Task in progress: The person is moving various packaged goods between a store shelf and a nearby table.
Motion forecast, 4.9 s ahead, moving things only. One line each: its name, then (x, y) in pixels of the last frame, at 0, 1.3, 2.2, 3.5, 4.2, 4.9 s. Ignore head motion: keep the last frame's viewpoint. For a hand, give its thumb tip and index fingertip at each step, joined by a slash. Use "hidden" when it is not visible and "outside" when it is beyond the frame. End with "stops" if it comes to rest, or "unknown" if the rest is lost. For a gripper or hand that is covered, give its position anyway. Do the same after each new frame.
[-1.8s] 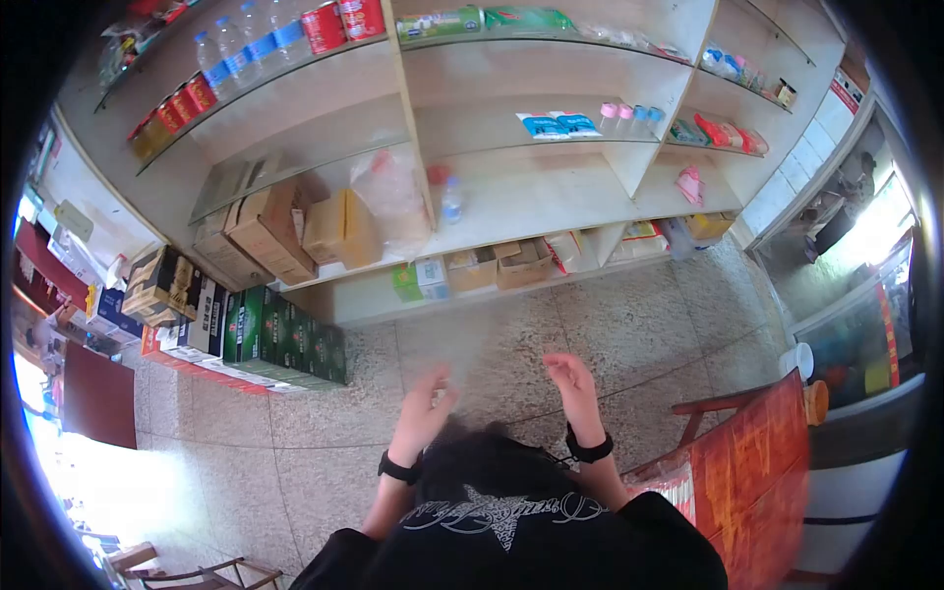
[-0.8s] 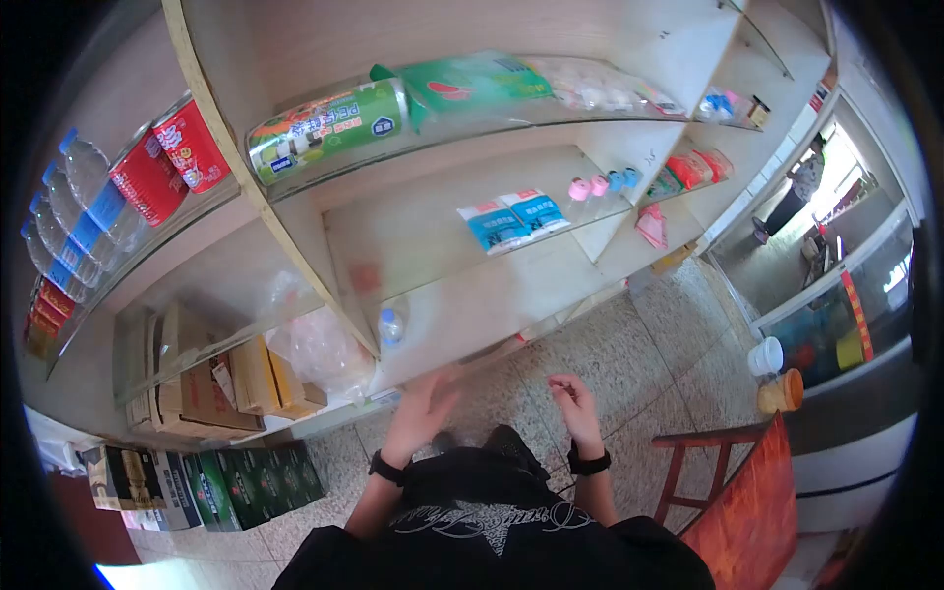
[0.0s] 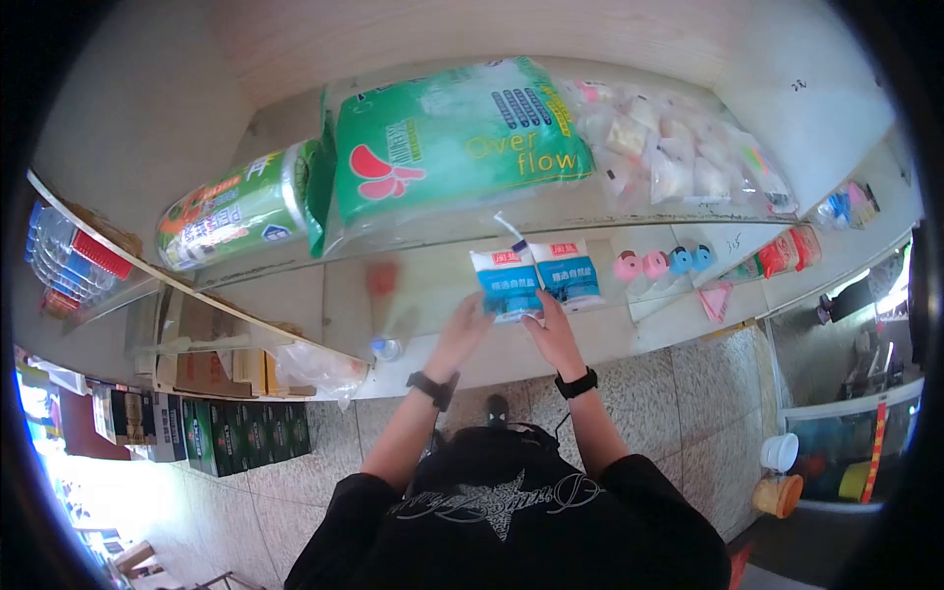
blue and white salt bag: (507, 282) (438, 466) outside outside outside hidden
left hand: (491, 314)/(483, 290) (424, 448)/(422, 455) outside outside outside outside
right hand: (525, 314)/(538, 286) (457, 477)/(462, 468) outside outside outside outside

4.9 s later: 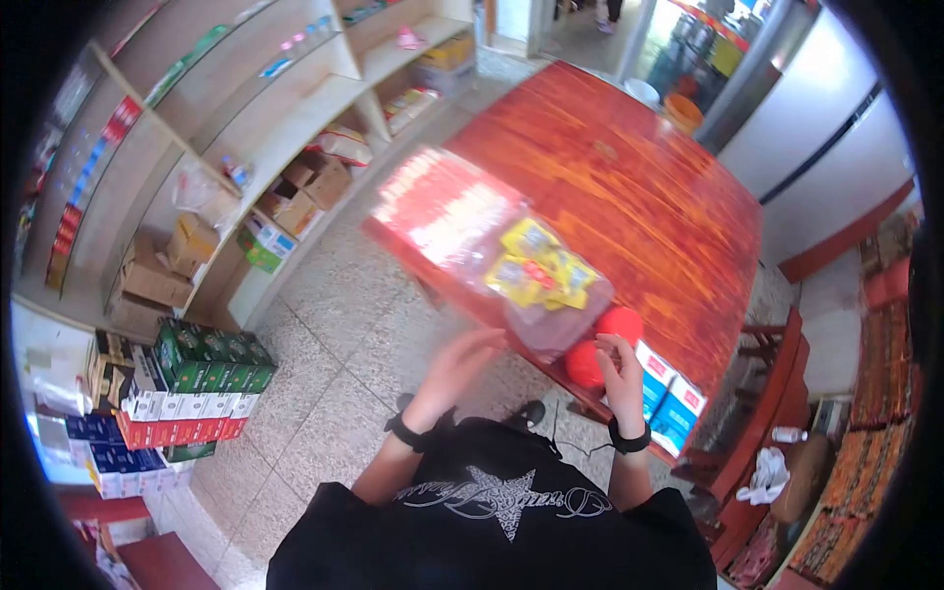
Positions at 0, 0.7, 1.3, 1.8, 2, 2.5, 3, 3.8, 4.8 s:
blue and white salt bag: (276, 66) (276, 66) (276, 66) (276, 66) (276, 66) (276, 66) (273, 64) (278, 89) (282, 153)
left hand: (490, 347)/(502, 329) (221, 363)/(224, 349) (194, 234)/(199, 226) (234, 161)/(238, 156) (229, 135)/(232, 129) (232, 110)/(235, 107) (265, 74)/(268, 76) (269, 86)/(273, 87) (278, 135)/(285, 139)
right hand: (600, 348)/(600, 334) (279, 312)/(279, 301) (249, 183)/(248, 178) (277, 151)/(279, 151) (267, 135)/(270, 135) (268, 96)/(269, 95) (278, 65)/(280, 57) (289, 80)/(291, 86) (270, 155)/(281, 156)

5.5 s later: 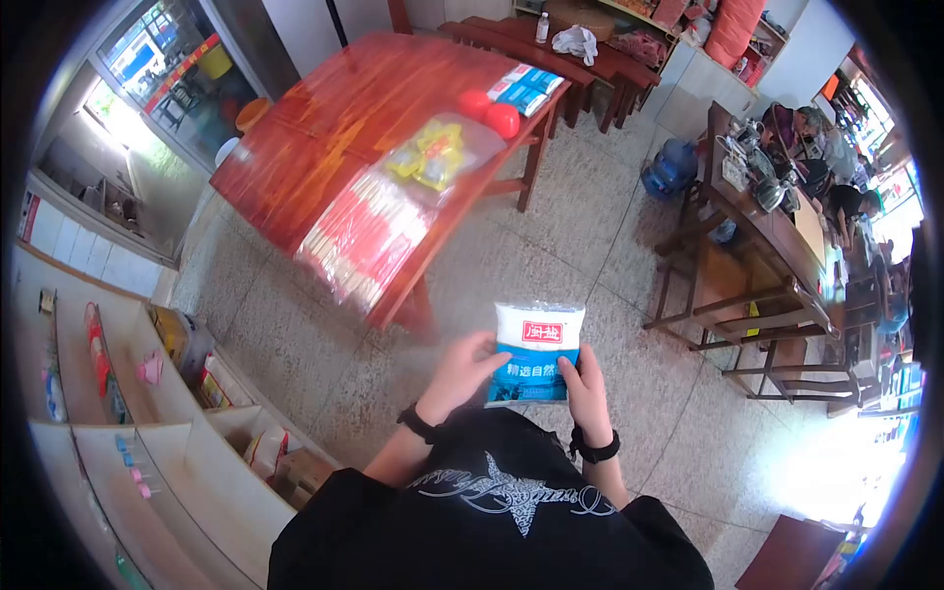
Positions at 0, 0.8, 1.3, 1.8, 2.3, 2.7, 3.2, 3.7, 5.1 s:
blue and white salt bag: (534, 354) (540, 147) (534, 90) (519, 86) stops
left hand: (507, 353)/(506, 342) (516, 146)/(510, 126) (533, 86)/(517, 79) (509, 88)/(493, 98) (498, 177)/(474, 180) (550, 400)/(526, 409) (488, 504)/(471, 507) (318, 524)/(310, 522) (153, 497)/(153, 500)
right hand: (559, 356)/(559, 346) (565, 135)/(559, 130) (547, 77)/(541, 75) (525, 81)/(518, 62) (494, 126)/(477, 117) (489, 306)/(469, 311) (423, 447)/(407, 458) (273, 434)/(264, 439) (146, 468)/(141, 467)

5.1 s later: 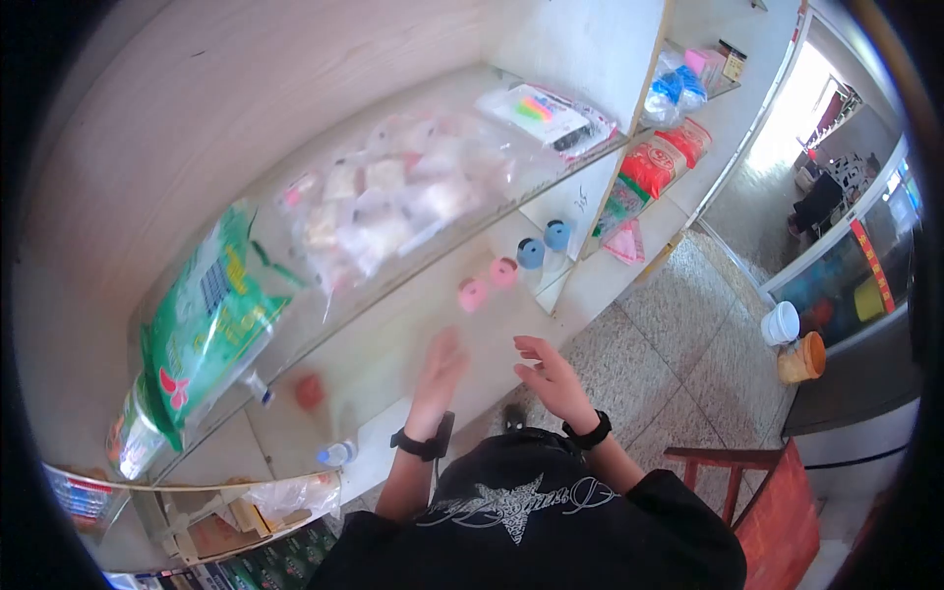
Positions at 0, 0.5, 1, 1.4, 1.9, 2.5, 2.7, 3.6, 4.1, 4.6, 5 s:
clear bottle with pink cap: (472, 298) (475, 304) (543, 372) (656, 484) outside stops
clear bottle with pink cap: (504, 277) (504, 277) (504, 277) (504, 277) (504, 277) (504, 277) (504, 277) (504, 277) (504, 277) (504, 277) (552, 300)
left hand: (462, 351)/(453, 324) (478, 327)/(465, 290) (523, 400)/(532, 355) (629, 495)/(666, 465) outside outside outside (690, 520)/(704, 501) (612, 357)/(609, 331) (492, 306)/(473, 278) (543, 332)/(532, 293)

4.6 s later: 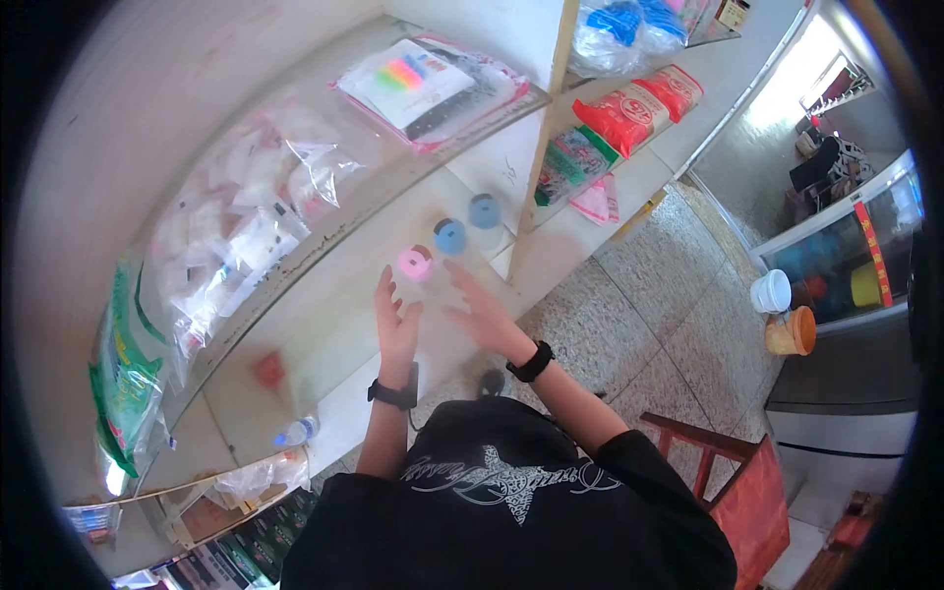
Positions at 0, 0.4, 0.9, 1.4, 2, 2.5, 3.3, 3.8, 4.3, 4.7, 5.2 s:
clear bottle with pink cap: (417, 270) (473, 298) (672, 452) outside outside stops
clear bottle with blue cap: (451, 242) (451, 242) (451, 242) (451, 242) (451, 242) (451, 242) (451, 242) (464, 272) (651, 387) (699, 539) outside
left hand: (413, 299)/(391, 267) (469, 330)/(454, 287) (642, 447)/(672, 423) outside outside (641, 507)/(662, 489) (436, 285)/(416, 249) (459, 303)/(443, 254) (621, 391)/(646, 359) (679, 529)/(706, 522) outside
right hand: (444, 306)/(450, 263) (485, 332)/(494, 278) (651, 486)/(684, 458) outside outside (652, 579)/(666, 572) (488, 312)/(497, 274) (481, 298)/(491, 255) (648, 412)/(676, 389) (692, 556)/(710, 553) outside

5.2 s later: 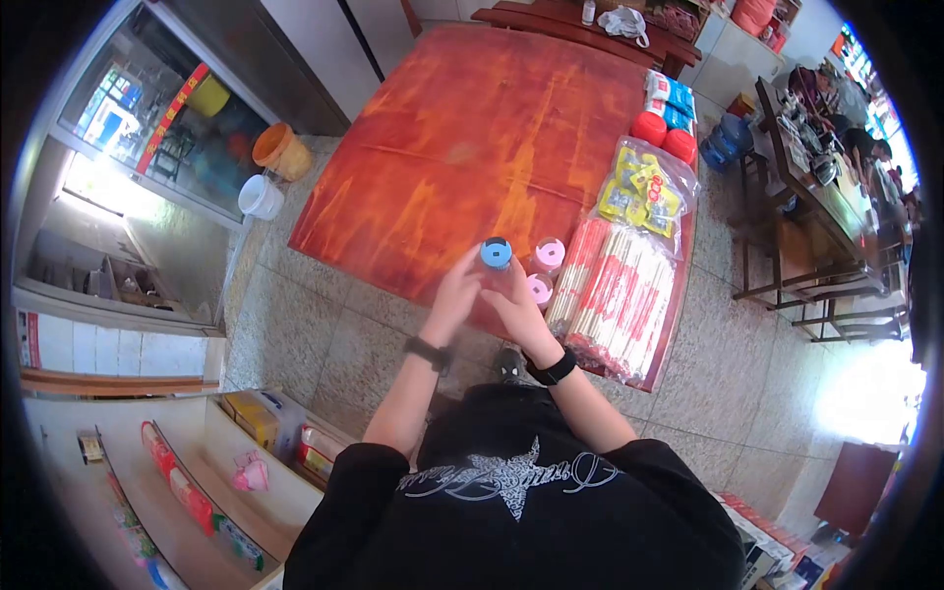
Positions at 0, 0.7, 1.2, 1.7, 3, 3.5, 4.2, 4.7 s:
clear bottle with blue cap: outside outside outside outside (260, 423) (409, 301) (497, 287) (497, 287)
left hand: (478, 270)/(481, 238) (432, 300)/(432, 282) (308, 504)/(294, 495) outside (276, 442)/(254, 422) (405, 324)/(395, 285) (434, 322)/(435, 289) (280, 479)/(265, 471)
right hand: (484, 285)/(502, 244) (432, 310)/(428, 291) (294, 462)/(289, 455) (287, 586)/(278, 581) (272, 431)/(262, 402) (410, 317)/(423, 282) (438, 311)/(462, 267) (276, 395)/(267, 379)

